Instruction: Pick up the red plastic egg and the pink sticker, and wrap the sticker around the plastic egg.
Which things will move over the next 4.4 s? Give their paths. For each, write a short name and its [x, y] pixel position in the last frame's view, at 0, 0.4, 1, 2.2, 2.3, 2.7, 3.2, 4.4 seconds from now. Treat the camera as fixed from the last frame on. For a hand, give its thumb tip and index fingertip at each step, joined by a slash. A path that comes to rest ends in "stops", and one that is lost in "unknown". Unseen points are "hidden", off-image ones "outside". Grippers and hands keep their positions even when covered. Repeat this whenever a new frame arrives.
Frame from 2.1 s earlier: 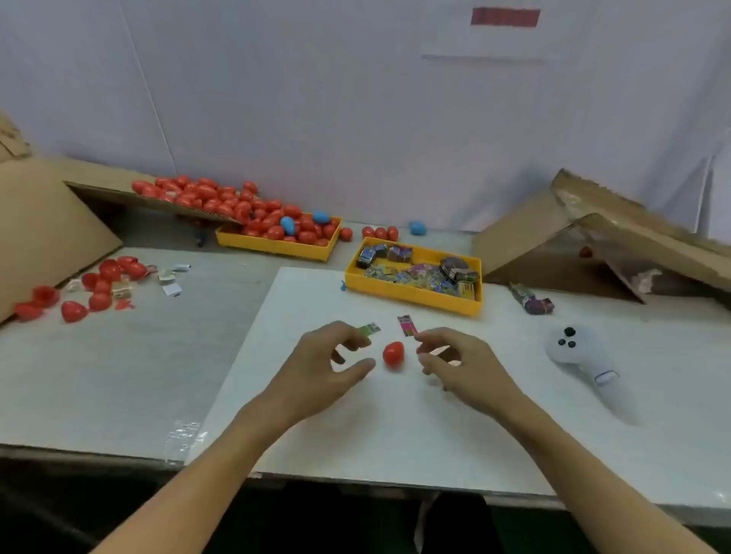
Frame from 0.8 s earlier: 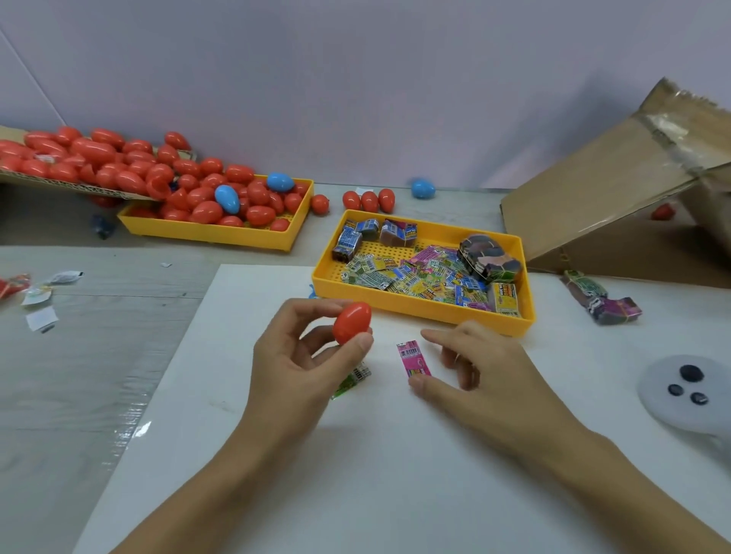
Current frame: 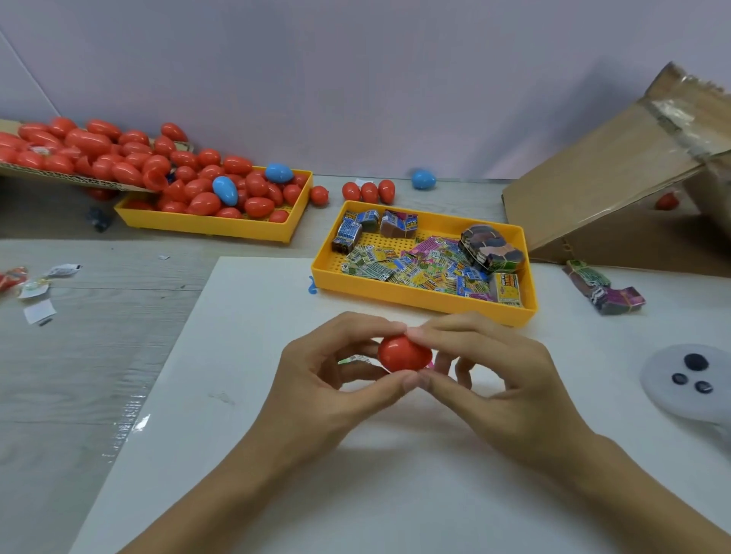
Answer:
red plastic egg: [404, 354] [416, 355] [425, 364] [412, 348] [398, 340] [369, 327] [384, 331] [399, 353]
pink sticker: [417, 355] [417, 355] [417, 355] [417, 355] [417, 355] [404, 365] [417, 331] [419, 385]
left hand: [414, 379]/[408, 322] [407, 377]/[416, 326] [414, 386]/[425, 335] [413, 371]/[405, 327] [405, 361]/[389, 327] [373, 344]/[364, 314] [370, 343]/[402, 347] [402, 363]/[408, 393]
right hand: [417, 368]/[410, 322] [437, 340]/[420, 352] [440, 339]/[433, 382] [426, 364]/[422, 323] [433, 346]/[430, 309] [413, 373]/[405, 362] [430, 348]/[428, 341] [436, 370]/[425, 329]

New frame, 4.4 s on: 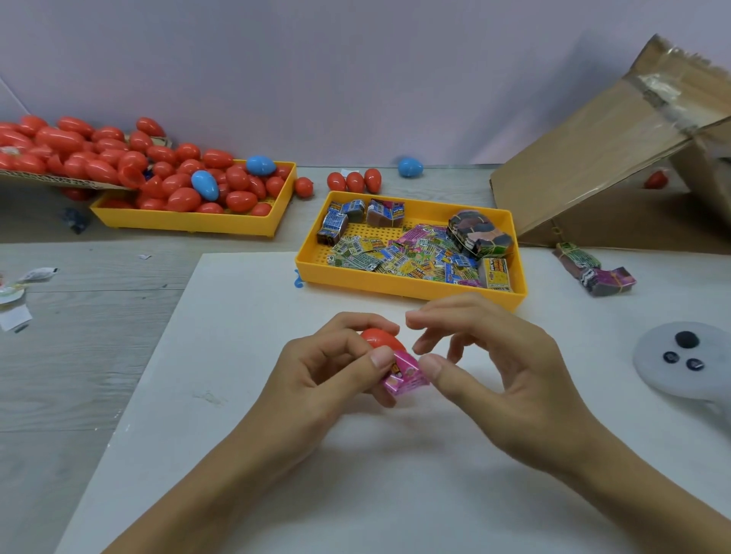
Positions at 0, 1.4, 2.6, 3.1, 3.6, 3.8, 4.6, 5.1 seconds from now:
red plastic egg: [383, 343] [369, 349] [385, 357] [382, 344] [379, 338] [386, 344] [392, 348] [399, 348]
pink sticker: [405, 375] [417, 357] [417, 371] [413, 357] [412, 343] [418, 351] [421, 363] [427, 359]
left hand: [387, 353]/[394, 384] [399, 371]/[380, 334] [390, 360]/[405, 333] [389, 359]/[386, 317] [387, 359]/[376, 314] [395, 369]/[386, 325] [402, 372]/[391, 333] [398, 377]/[391, 335]
right hand: [421, 358]/[409, 317] [422, 352]/[419, 342] [418, 370]/[408, 349] [421, 359]/[411, 351] [424, 348]/[419, 341] [426, 350]/[418, 342] [426, 341]/[402, 339] [422, 330]/[392, 334]

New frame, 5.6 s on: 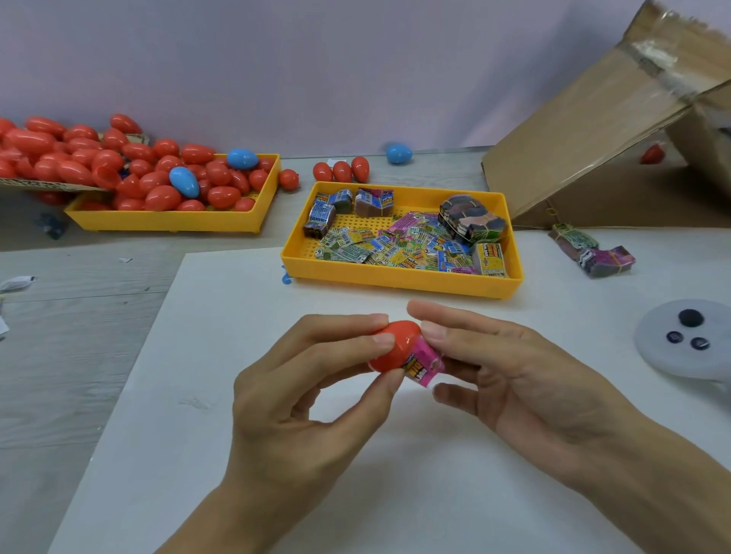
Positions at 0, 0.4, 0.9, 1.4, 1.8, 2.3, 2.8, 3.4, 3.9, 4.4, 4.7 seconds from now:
red plastic egg: [396, 345] [397, 356] [393, 339] [372, 328] [384, 345] [387, 354] stops
pink sticker: [423, 362] [425, 370] [422, 357] [399, 334] [415, 349] [419, 348] [413, 352] [410, 360] [412, 362] stops
left hand: [394, 373]/[392, 337] [394, 380]/[393, 333] [385, 364]/[385, 324] [369, 347]/[363, 314] [388, 369]/[378, 332] [393, 378]/[381, 342] [402, 379]/[382, 333] [387, 372]/[379, 318] [395, 372]/[385, 302] [399, 365]/[394, 319] [378, 361]/[390, 315]
right hand: [435, 344]/[400, 307] [432, 353]/[394, 313] [430, 332]/[400, 344] [428, 335]/[416, 326] [432, 340]/[419, 331] [430, 345]/[408, 329] [415, 358]/[398, 351] [421, 352]/[407, 328] [419, 349]/[407, 320] [416, 350]/[402, 327] [429, 349]/[417, 339]

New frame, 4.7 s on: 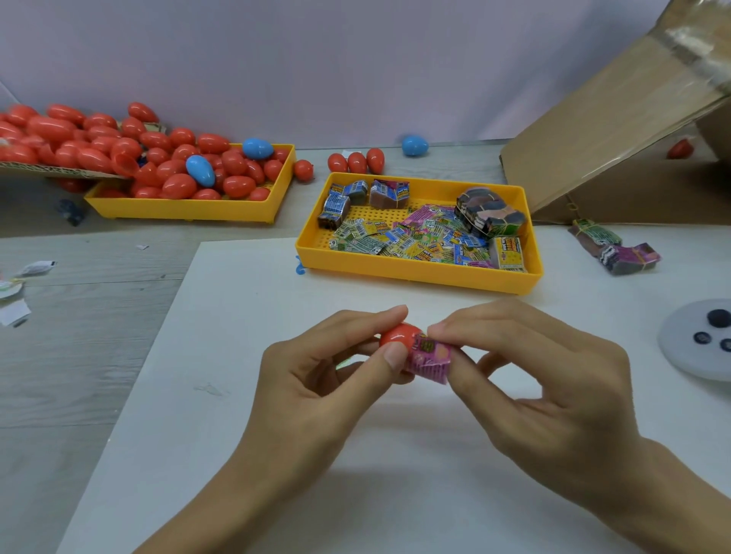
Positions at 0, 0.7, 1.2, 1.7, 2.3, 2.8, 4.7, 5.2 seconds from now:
red plastic egg: [402, 342] [398, 356] [387, 332] [409, 346] [405, 340] [413, 351] [389, 362] [542, 233]
pink sticker: [431, 359] [427, 370] [411, 342] [434, 360] [430, 355] [437, 366] [399, 356] [541, 233]
left hand: [396, 352]/[408, 306] [402, 363]/[415, 331] [392, 346]/[394, 302] [406, 355]/[403, 302] [392, 345]/[400, 305] [408, 352]/[416, 311] [421, 377]/[402, 322] unknown
right hand: [447, 341]/[435, 331] [431, 351]/[415, 340] [437, 349]/[417, 353] [440, 335]/[405, 358] [429, 320]/[376, 364] [434, 337]/[377, 370] [403, 358]/[403, 348] [513, 330]/[514, 284]

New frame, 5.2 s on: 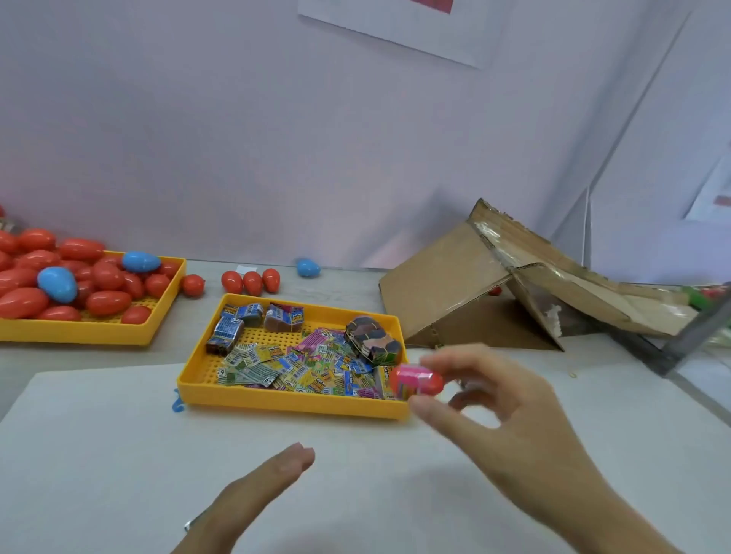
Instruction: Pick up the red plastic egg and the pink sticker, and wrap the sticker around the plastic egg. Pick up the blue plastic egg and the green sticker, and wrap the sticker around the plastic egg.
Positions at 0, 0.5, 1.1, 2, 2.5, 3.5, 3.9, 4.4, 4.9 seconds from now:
red plastic egg: [416, 382] [534, 236] hidden hidden hidden hidden hidden hidden hidden
pink sticker: [415, 382] [534, 236] hidden hidden hidden hidden hidden hidden hidden
blue plastic egg: [57, 284] [57, 284] [57, 284] [283, 446] [304, 453] [320, 464] [318, 460] [323, 457] [313, 460]
right hand: [400, 481]/[398, 436] [580, 210]/[567, 212] [289, 452]/[284, 468] [312, 443]/[301, 409] [324, 469]/[318, 422] [350, 462]/[318, 457] [333, 482]/[309, 443] [330, 484]/[323, 432] [314, 495]/[320, 424]

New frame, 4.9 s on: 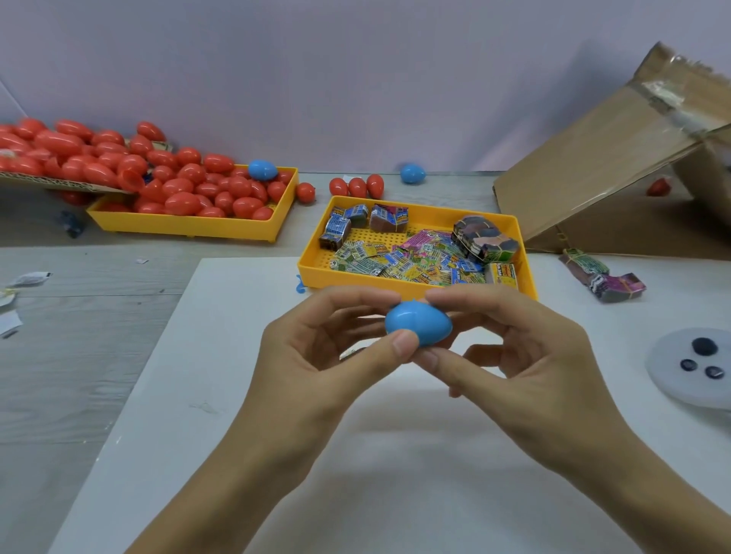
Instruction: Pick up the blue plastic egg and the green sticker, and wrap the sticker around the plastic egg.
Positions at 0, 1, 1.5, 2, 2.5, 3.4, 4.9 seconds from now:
blue plastic egg: [418, 323] [360, 300] [344, 298] [388, 329] [388, 332] [378, 315] [397, 330]
green sticker: hidden [386, 387] [382, 389] [422, 349] [415, 346] [405, 327] [434, 319]
left hand: [409, 343]/[405, 299] [378, 316]/[359, 274] [365, 315]/[364, 299] [405, 349]/[415, 339] [410, 349]/[411, 350] [400, 340]/[399, 322] [407, 342]/[407, 305]
right hand: [419, 351]/[425, 288] [387, 393]/[389, 368] [395, 390]/[397, 390] [419, 335]/[412, 353] [427, 350]/[415, 327] [427, 348]/[419, 331] [451, 337]/[438, 328]

